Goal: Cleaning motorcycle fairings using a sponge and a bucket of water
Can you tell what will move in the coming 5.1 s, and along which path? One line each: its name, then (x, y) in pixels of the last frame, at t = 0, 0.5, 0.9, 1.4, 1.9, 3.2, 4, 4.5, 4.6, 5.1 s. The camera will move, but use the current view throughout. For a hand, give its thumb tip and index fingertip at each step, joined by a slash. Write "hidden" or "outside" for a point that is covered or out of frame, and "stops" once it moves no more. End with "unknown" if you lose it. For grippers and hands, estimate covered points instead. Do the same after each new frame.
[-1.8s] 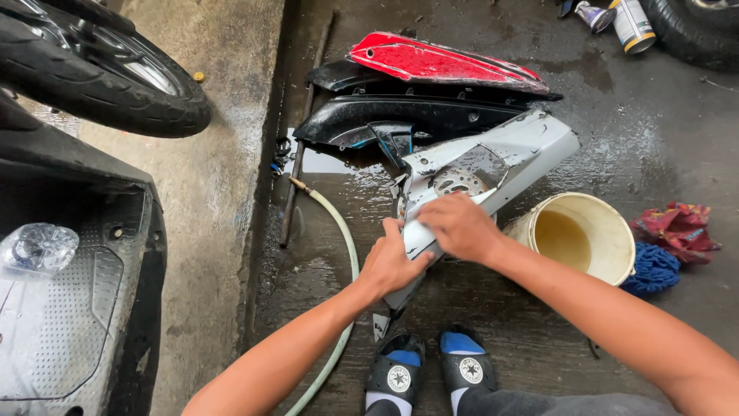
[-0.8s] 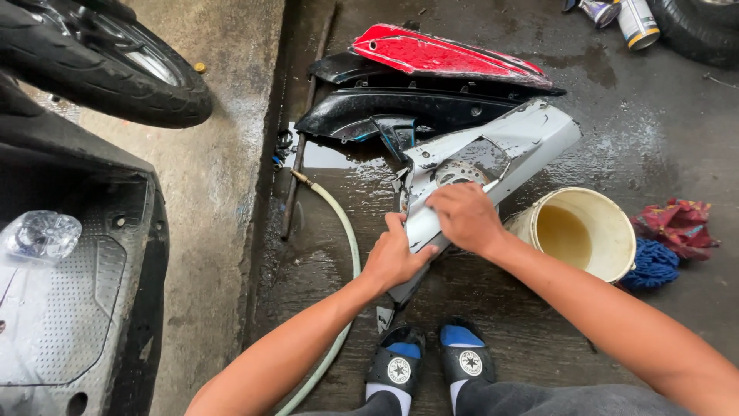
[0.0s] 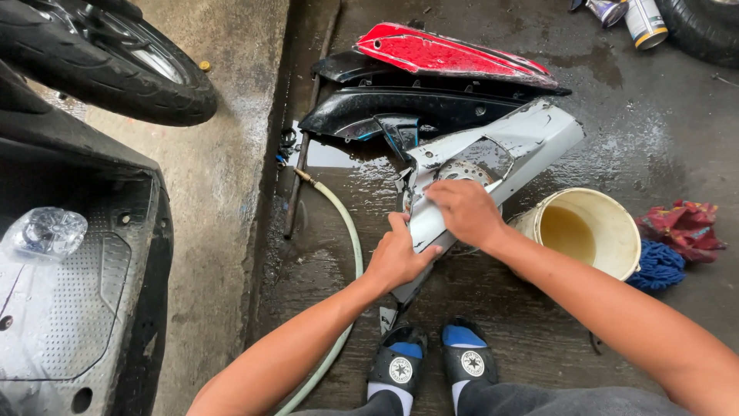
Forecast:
right hand: (439, 196)/(427, 199) (424, 215)/(412, 217) (424, 220)/(414, 219) (443, 204)/(433, 207) (430, 215)/(420, 216) (432, 204)/(421, 208) (435, 189)/(425, 191) (424, 202)/(413, 202) (430, 191)/(420, 194) (429, 196)/(414, 197)

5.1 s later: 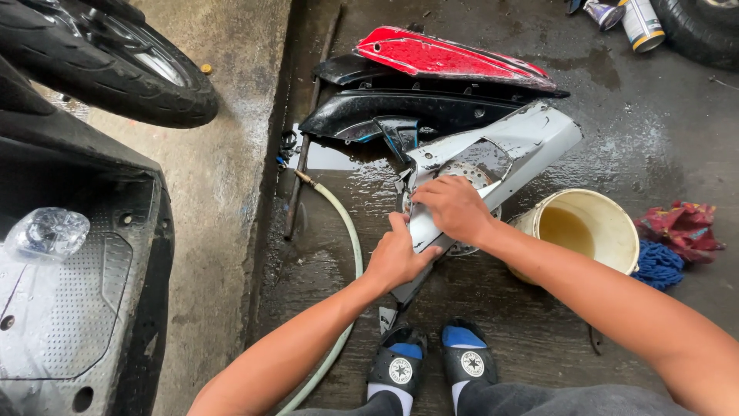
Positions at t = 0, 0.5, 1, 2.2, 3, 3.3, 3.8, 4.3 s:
small dark red scouring pad: hidden hidden hidden (462, 186) (477, 182) hidden hidden hidden
right hand: (428, 198)/(414, 199) (426, 197)/(415, 200) (428, 197)/(416, 202) (436, 211)/(425, 212) (450, 204)/(438, 206) (430, 221)/(422, 223) (446, 212)/(433, 212) (451, 216)/(438, 215)

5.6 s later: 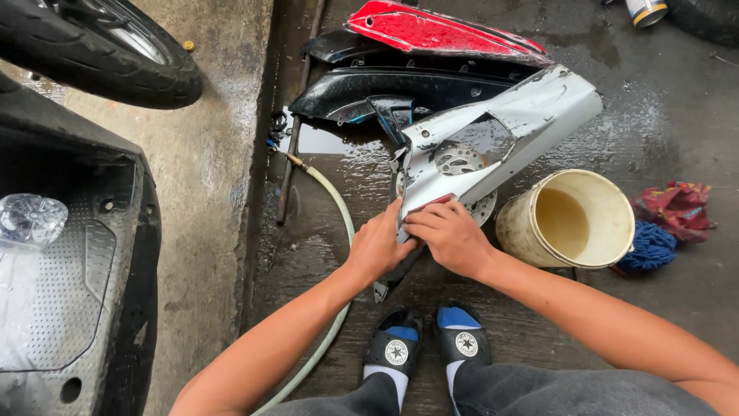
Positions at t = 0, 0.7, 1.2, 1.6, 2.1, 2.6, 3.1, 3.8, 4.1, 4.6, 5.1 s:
small dark red scouring pad: (442, 200) hidden hidden hidden hidden (480, 187) (463, 200) (458, 190) (446, 196) hidden hidden
left hand: (414, 240)/(398, 202) (419, 243)/(399, 204) (418, 245)/(398, 205) (418, 244)/(396, 206) (419, 244)/(397, 208) (419, 245)/(395, 208) (417, 245)/(395, 207) (415, 241)/(395, 204) (415, 243)/(394, 205) (417, 239)/(392, 216) (418, 241)/(392, 222)
right hand: (415, 229)/(407, 227) (465, 195)/(453, 192) (466, 194)/(453, 192) (439, 202)/(426, 201) (431, 209)/(417, 205) (445, 205)/(433, 201) (433, 223)/(418, 223) (431, 215)/(419, 214) (414, 225)/(407, 225) (419, 209)/(402, 204) (424, 206)/(409, 204)

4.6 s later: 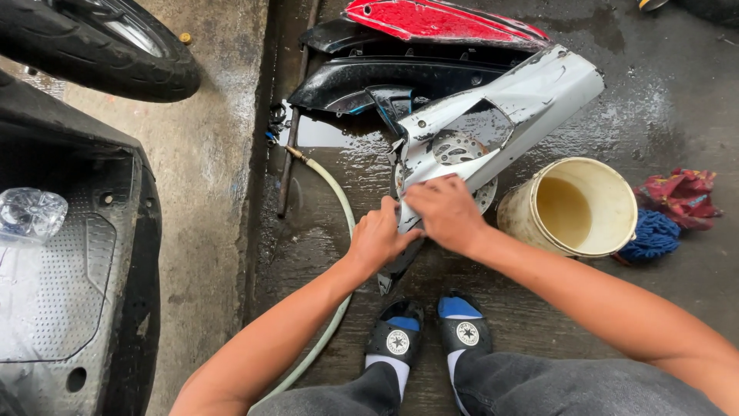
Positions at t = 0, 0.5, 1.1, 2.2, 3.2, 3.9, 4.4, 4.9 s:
small dark red scouring pad: hidden hidden (442, 192) (461, 182) hidden hidden (452, 178) (448, 189)
right hand: (421, 201)/(404, 197) (426, 198)/(411, 197) (416, 222)/(411, 221) (429, 209)/(417, 208) (420, 198)/(405, 196) (429, 194)/(413, 194) (425, 203)/(412, 204) (423, 218)/(412, 222)

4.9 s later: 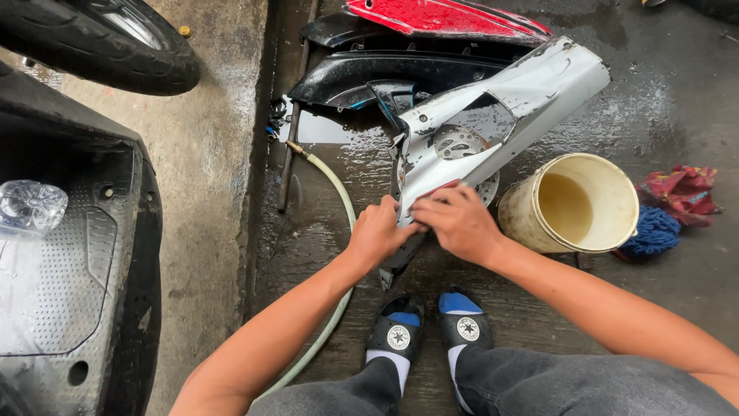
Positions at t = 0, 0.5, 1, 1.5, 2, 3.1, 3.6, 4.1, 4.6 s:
white motorcycle fairing: (505, 153) (503, 153) (503, 153) (504, 152) (505, 151) (504, 155) (503, 156) (499, 169) (479, 172)
small dark red scouring pad: (450, 185) (461, 180) (462, 176) (455, 170) hidden (444, 187) (461, 178) (515, 139) (485, 175)
left hand: (419, 229)/(395, 212) (420, 229)/(392, 210) (422, 229)/(393, 211) (421, 229)/(393, 211) (419, 230)/(393, 211) (412, 229)/(393, 213) (420, 229)/(392, 211) (418, 228)/(393, 195) (416, 218)/(392, 184)
right hand: (425, 214)/(414, 217) (431, 207)/(420, 207) (431, 202)/(419, 203) (424, 192)/(411, 194) (416, 195)/(401, 198) (413, 216)/(408, 216) (429, 203)/(416, 202) (525, 152)/(508, 143) (489, 178)/(479, 167)

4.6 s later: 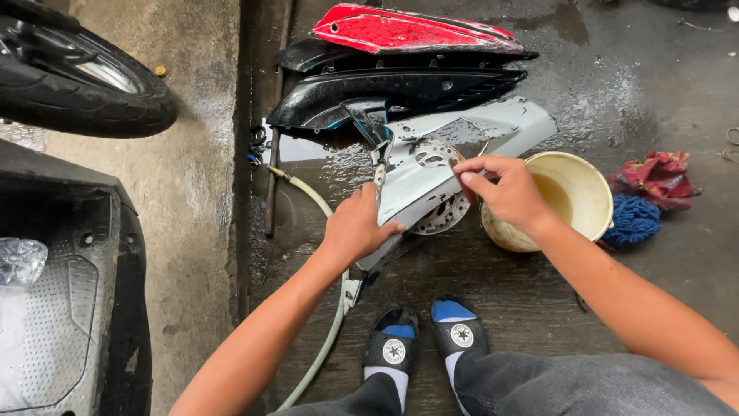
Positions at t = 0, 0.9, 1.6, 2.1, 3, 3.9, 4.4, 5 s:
white motorcycle fairing: (456, 173) (457, 175) (453, 168) (462, 164) (449, 164) (450, 174) (474, 162) (470, 161)
small dark red scouring pad: (461, 177) (380, 171) (375, 191) (375, 193) (375, 187) (432, 142) hidden hidden
left hand: (399, 225)/(373, 193) (388, 187)/(378, 179) (400, 223)/(376, 201) (400, 225)/(375, 205) (394, 217)/(372, 195) (398, 216)/(369, 170) (400, 236)/(385, 196) (399, 238)/(384, 193)
right hand: (465, 180)/(454, 170) (531, 179)/(527, 188) (491, 137)/(475, 144) (475, 150)/(470, 149) (462, 146)/(445, 158) (425, 138)/(427, 137) (419, 172)/(417, 174) (406, 171)/(399, 179)

